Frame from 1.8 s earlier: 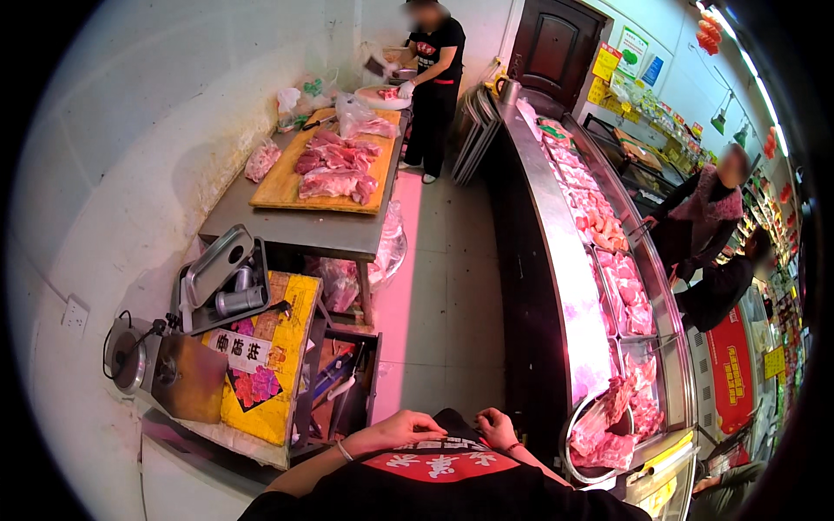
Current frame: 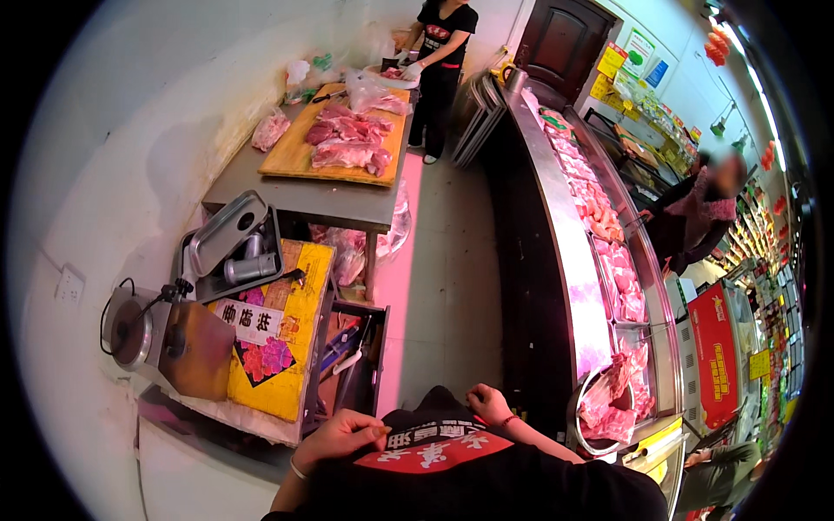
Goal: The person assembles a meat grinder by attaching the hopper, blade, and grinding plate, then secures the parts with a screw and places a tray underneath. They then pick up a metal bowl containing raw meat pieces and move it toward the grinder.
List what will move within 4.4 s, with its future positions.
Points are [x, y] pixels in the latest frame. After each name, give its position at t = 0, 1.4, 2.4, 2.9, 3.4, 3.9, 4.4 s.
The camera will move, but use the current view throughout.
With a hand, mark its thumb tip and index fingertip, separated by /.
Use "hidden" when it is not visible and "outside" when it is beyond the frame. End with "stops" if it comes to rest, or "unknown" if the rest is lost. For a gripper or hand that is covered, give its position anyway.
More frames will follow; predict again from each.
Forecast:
steel hopper tray with round hole: [227, 231] [226, 241] [315, 206] [304, 192] [278, 181] [276, 192] [265, 192]
T-shaped metal grinder head: [250, 266] [250, 266] [250, 266] [249, 260] [252, 263] [246, 244] [259, 255]
left hand: [382, 432]/[385, 443] [328, 381]/[344, 388] [288, 310]/[292, 313] [242, 266]/[219, 298] [238, 264]/[209, 291] [243, 248]/[206, 263] [255, 264]/[203, 275]
right hand: [469, 396]/[471, 395] [263, 202]/[270, 209] [376, 213]/[374, 218] [346, 201]/[345, 206] [303, 191]/[305, 193] [313, 201]/[317, 202] [282, 277]/[252, 247]

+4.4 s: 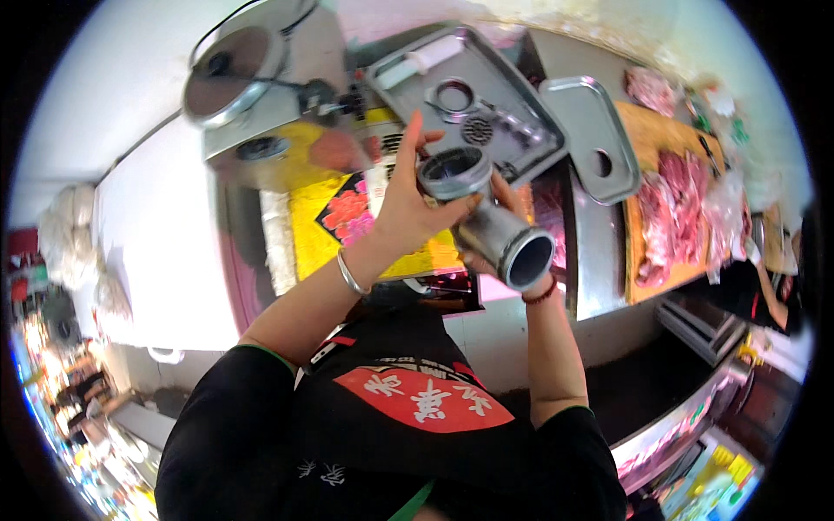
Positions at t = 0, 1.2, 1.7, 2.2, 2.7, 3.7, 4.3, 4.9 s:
T-shaped metal grinder head: [482, 215] [282, 255] [266, 199] [249, 201] [262, 196] [257, 176] stops
left hand: [468, 202]/[411, 114] [310, 293]/[320, 261] [282, 222]/[293, 204] [256, 222]/[274, 214] [277, 217]/[279, 191] [259, 222]/[290, 203] [266, 220]/[292, 201] [269, 223]/[290, 202]
right hand: [462, 259]/[498, 176] [338, 182]/[343, 158] [307, 215]/[304, 204] [285, 223]/[293, 200] [275, 250]/[298, 192] [361, 97]/[365, 79] [370, 93]/[374, 80] [377, 95]/[383, 81]

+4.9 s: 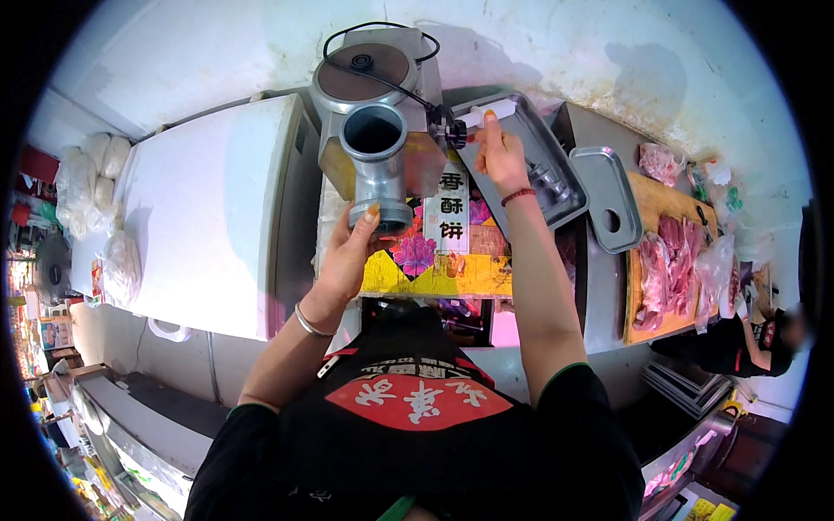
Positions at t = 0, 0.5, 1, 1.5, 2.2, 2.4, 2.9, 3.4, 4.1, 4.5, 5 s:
round kettle base with cord: [364, 74] [364, 74] [364, 74] [364, 74] [367, 74] [370, 73] [307, 61] [184, 225] [206, 233] stops
black grinder power cord with plug: hidden hidden hidden hidden hidden hidden hidden [344, 107] [336, 107] [344, 108] [319, 149]
left hand: [368, 209]/[375, 201] [366, 208]/[380, 203] [368, 211]/[376, 200] [365, 212]/[377, 207] [335, 63]/[333, 89] [344, 52]/[345, 72] [257, 62]/[275, 56] [167, 242]/[173, 234] [200, 249]/[187, 254] [201, 246]/[189, 252] [200, 241]/[188, 250]
right hand: [466, 134]/[467, 125] [462, 133]/[460, 121] [457, 140]/[453, 119] [460, 119]/[452, 120] [461, 119]/[454, 124] [467, 118]/[462, 133] [476, 114]/[465, 133] [475, 234]/[463, 236] [318, 119]/[325, 116] [340, 94]/[356, 93] [298, 201]/[314, 203]

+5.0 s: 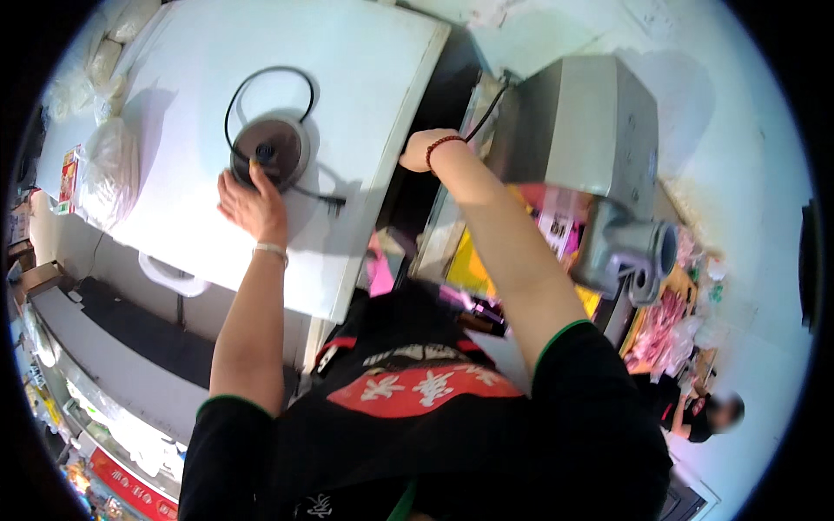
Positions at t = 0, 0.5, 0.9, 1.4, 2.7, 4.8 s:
black grinder power cord with plug: [480, 120] [436, 210] hidden hidden [498, 51] [562, 132]
left hand: [257, 168]/[226, 172] [255, 192]/[239, 184] [359, 342]/[370, 336] [378, 337]/[389, 335] [471, 57]/[492, 55] unknown
right hand: [411, 157]/[424, 165] [445, 232]/[450, 224] [478, 183]/[467, 177] [482, 173]/[467, 179] [541, 79]/[508, 74] [391, 306]/[391, 283]

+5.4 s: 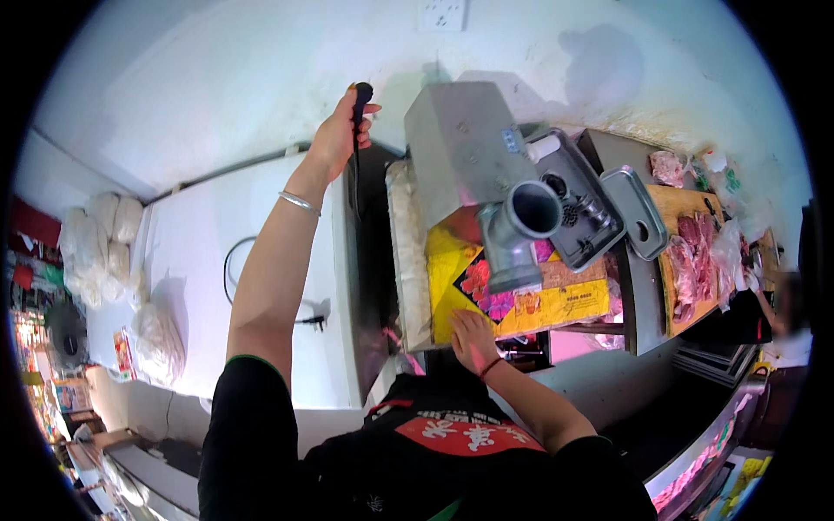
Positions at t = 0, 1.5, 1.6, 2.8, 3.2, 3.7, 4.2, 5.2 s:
black grinder power cord with plug: [358, 117] [436, 49] [436, 48] [467, 54] stops
deep rectangular steel tray: [573, 198] [573, 198] [573, 198] [573, 198] [573, 198] [573, 198] [573, 198] [547, 233]
metal spiral auger: [593, 210] [593, 210] [593, 210] [593, 210] [593, 210] [593, 210] [593, 210] [564, 253]
left hand: [360, 96]/[378, 110] [441, 35]/[448, 43] [441, 35]/[448, 44] [381, 189]/[388, 193] [465, 270]/[469, 259] [465, 264]/[469, 254] [424, 296]/[438, 288] [471, 336]/[479, 342]
right hand: [454, 336]/[451, 319] [450, 345]/[442, 329] [451, 343]/[443, 328] [460, 338]/[457, 323] [544, 176]/[539, 165] [528, 168]/[521, 173] [577, 217]/[586, 215] [563, 232]/[574, 231]

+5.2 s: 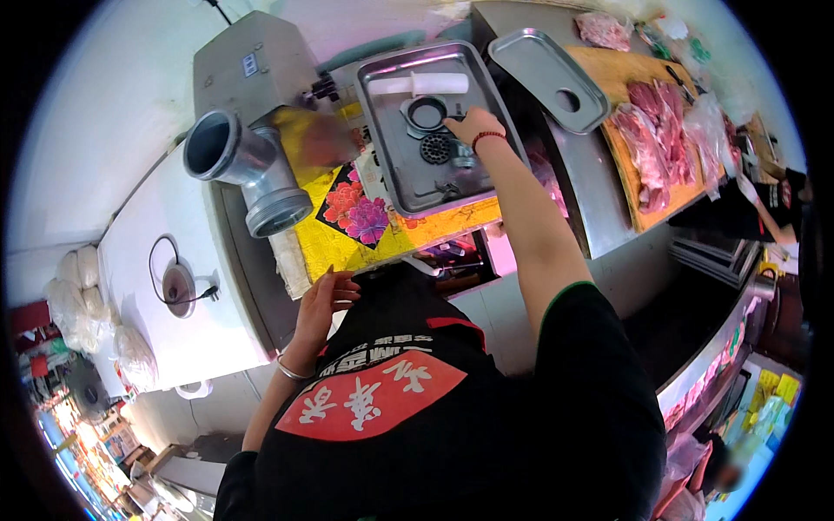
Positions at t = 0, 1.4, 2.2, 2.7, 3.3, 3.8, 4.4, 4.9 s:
metal spiral auger: [463, 146] [345, 216] [306, 218] [306, 208] hidden hidden hidden hidden
left hand: [328, 274]/[350, 277] [328, 262]/[345, 240] [300, 275]/[331, 276] [311, 278]/[340, 283] [269, 228]/[303, 213] [271, 209]/[296, 194] [248, 223]/[280, 208] [307, 288]/[324, 286]
right hand: [450, 122]/[472, 117] [389, 234]/[376, 219] [310, 236]/[309, 251] [305, 213]/[302, 234] [371, 125]/[371, 129] [325, 65]/[329, 71] [377, 68]/[380, 73] [432, 156]/[452, 141]

